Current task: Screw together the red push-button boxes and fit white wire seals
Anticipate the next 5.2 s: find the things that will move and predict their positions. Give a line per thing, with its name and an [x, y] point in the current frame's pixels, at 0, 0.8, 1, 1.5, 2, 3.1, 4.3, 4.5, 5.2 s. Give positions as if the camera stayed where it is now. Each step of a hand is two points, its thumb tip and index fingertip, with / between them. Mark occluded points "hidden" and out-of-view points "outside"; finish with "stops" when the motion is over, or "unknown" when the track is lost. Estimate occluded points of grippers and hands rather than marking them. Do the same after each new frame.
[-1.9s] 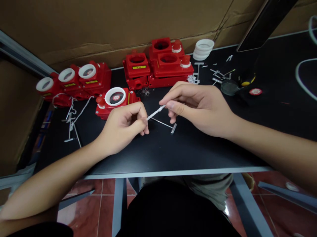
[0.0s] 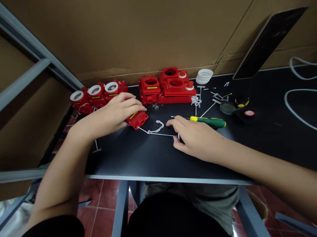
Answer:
red push-button box with white ring: [132, 115] [133, 107] [132, 104] [131, 97] [130, 92] stops
white cord with small T-shaped hammer: [155, 132] [156, 149] [155, 142] [149, 133] [133, 132] [132, 116] stops
white threaded ring: [206, 72] [206, 72] [206, 72] [206, 72] [206, 72] [206, 72] [201, 72] [190, 77] [175, 77]
left hand: [128, 117]/[146, 112] [128, 109]/[145, 107] [127, 108]/[141, 103] [130, 108]/[139, 100] [130, 102]/[137, 93] [153, 144]/[149, 143] [160, 146]/[149, 140] [160, 147]/[150, 140] [158, 143]/[148, 139]
right hand: [176, 135]/[167, 127] [183, 150]/[185, 150] [181, 148]/[183, 149] [170, 141]/[168, 142] [168, 156]/[156, 152] [195, 101]/[187, 104] [205, 87]/[194, 80] [195, 95]/[184, 87] [177, 100]/[169, 90]

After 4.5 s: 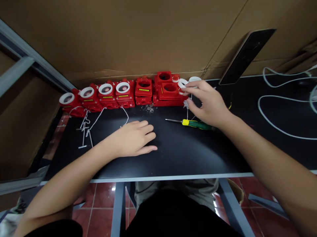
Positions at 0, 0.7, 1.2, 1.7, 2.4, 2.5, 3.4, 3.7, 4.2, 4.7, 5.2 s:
white threaded ring: [183, 84] [169, 82] [165, 87] [158, 119] [182, 114] [179, 114] [172, 109] [181, 106] [167, 133] [167, 141] [167, 141]
red box lid with round hole: [171, 90] [172, 93] [169, 99] [165, 128] [173, 134] [171, 131] [168, 125] [173, 123] [170, 145] [167, 145] [170, 144]
red box base with switch: [170, 102] [168, 101] [165, 107] [161, 138] [172, 142] [169, 139] [167, 133] [162, 118] stops
left hand: [156, 148]/[146, 142] [155, 145]/[145, 142] [152, 138]/[144, 138] [137, 121]/[138, 126] [158, 147]/[163, 128] [156, 143]/[161, 126] [154, 134]/[159, 113] [156, 135]/[156, 106] [151, 143]/[148, 139] [161, 154]/[148, 147] [160, 147]/[158, 133]
right hand: [187, 100]/[178, 92] [171, 104]/[164, 94] [170, 108]/[160, 98] [170, 136]/[160, 131] [188, 120]/[190, 122] [185, 121]/[186, 119] [169, 137]/[164, 105] [172, 136]/[170, 102] [171, 153]/[161, 133] [174, 147]/[172, 147] [173, 149]/[167, 136]

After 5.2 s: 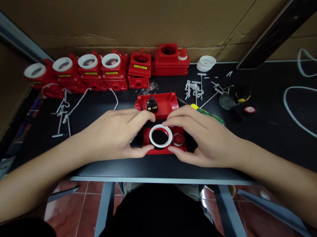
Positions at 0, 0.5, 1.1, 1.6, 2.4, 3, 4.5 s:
left hand: [152, 143]/[151, 126] [151, 144]/[152, 132] [149, 145]/[151, 134] [149, 144]/[151, 133] [151, 145]/[153, 133] [151, 143]/[152, 132] [157, 153]/[152, 133]
right hand: [168, 146]/[162, 130] [167, 145]/[162, 132] [166, 148]/[160, 132] [165, 148]/[159, 133] [164, 149]/[158, 134] [164, 149]/[158, 133] [163, 152]/[157, 132]

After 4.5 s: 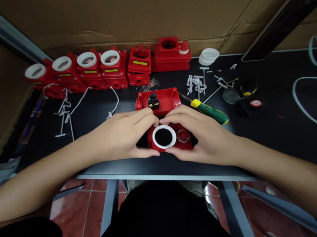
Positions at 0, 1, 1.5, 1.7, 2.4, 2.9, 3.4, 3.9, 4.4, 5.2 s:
left hand: [160, 150]/[154, 130] [162, 146]/[156, 132] [159, 147]/[154, 130] [160, 148]/[155, 130] [160, 144]/[152, 132] [159, 145]/[152, 132] [158, 144]/[153, 134] [157, 145]/[154, 131] [158, 148]/[154, 132] [157, 143]/[158, 130]
right hand: [166, 149]/[159, 129] [168, 151]/[162, 124] [167, 148]/[162, 125] [168, 147]/[162, 126] [172, 147]/[162, 129] [166, 149]/[161, 127] [168, 147]/[166, 130] [171, 147]/[168, 130] [169, 149]/[175, 136] [166, 150]/[173, 131]

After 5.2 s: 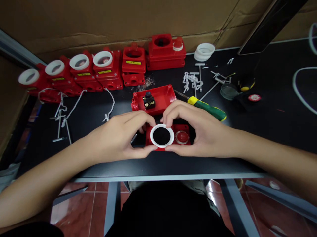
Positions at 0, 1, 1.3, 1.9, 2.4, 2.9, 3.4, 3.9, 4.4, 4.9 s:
right hand: [163, 151]/[169, 131] [166, 150]/[159, 129] [169, 148]/[156, 126] [163, 150]/[154, 125] [160, 152]/[154, 121] [161, 150]/[155, 123] [161, 152]/[156, 126] [163, 151]/[156, 127] [165, 151]/[155, 126] [168, 148]/[155, 124]

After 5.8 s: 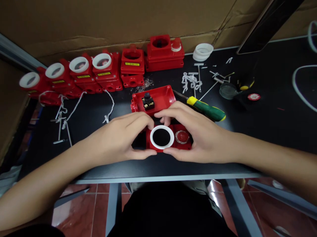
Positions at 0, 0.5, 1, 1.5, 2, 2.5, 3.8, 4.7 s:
right hand: [164, 151]/[154, 123] [169, 149]/[154, 126] [166, 149]/[155, 128] [160, 157]/[158, 130] [162, 152]/[159, 128] [161, 153]/[163, 129] [165, 151]/[154, 129] [164, 149]/[155, 126]

